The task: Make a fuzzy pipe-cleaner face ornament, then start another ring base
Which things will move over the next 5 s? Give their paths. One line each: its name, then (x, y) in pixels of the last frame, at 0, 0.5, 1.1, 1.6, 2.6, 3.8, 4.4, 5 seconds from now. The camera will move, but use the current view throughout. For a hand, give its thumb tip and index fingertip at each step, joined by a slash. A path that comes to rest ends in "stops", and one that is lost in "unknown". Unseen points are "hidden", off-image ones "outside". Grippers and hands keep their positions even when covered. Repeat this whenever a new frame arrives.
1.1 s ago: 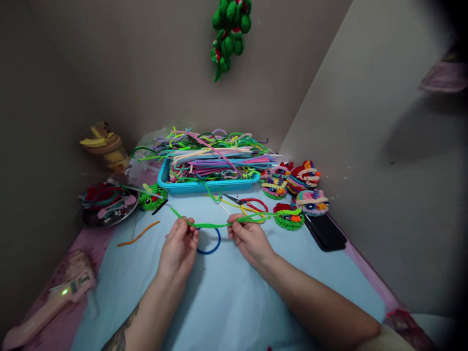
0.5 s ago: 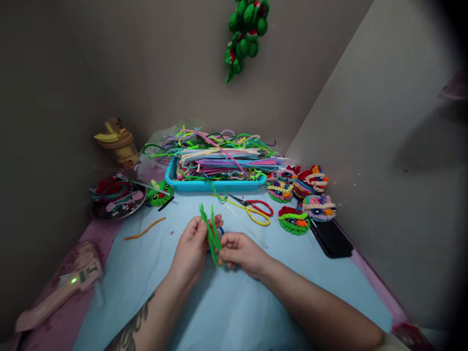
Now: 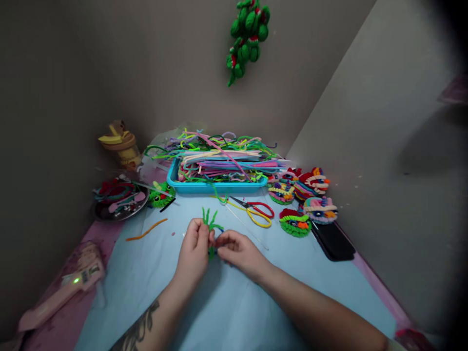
green pipe cleaners: (211, 232) (220, 231) (225, 243) (224, 251) (230, 237) (231, 230) (235, 224) (221, 220)
left hand: (209, 223)/(210, 236) (216, 232)/(218, 240) (229, 234)/(225, 249) (231, 234)/(226, 248) (229, 239)/(228, 253) (229, 241)/(226, 231) (218, 233)/(219, 229) (225, 237)/(222, 225)
right hand: (216, 251)/(219, 244) (239, 241)/(237, 241) (237, 229)/(239, 232) (237, 231)/(239, 237) (235, 232)/(235, 232) (261, 220)/(256, 222) (267, 213)/(263, 218) (247, 217)/(247, 225)

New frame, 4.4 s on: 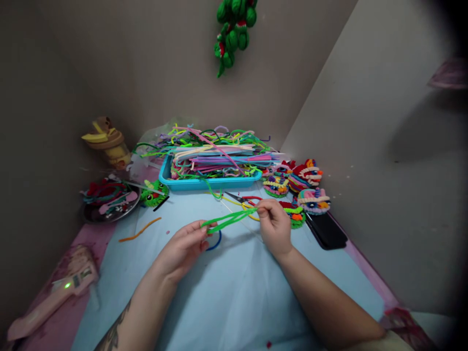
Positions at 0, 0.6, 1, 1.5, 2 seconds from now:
green pipe cleaners: (228, 219) (215, 216) (195, 233) (196, 221) (192, 230)
left hand: (211, 230)/(212, 226) (219, 233)/(216, 222) (216, 230)/(222, 229) (206, 222)/(209, 228) (191, 218)/(194, 226)
right hand: (260, 208)/(257, 212) (240, 212)/(241, 221) (227, 229)/(229, 237) (225, 237)/(226, 245) (221, 242)/(224, 251)

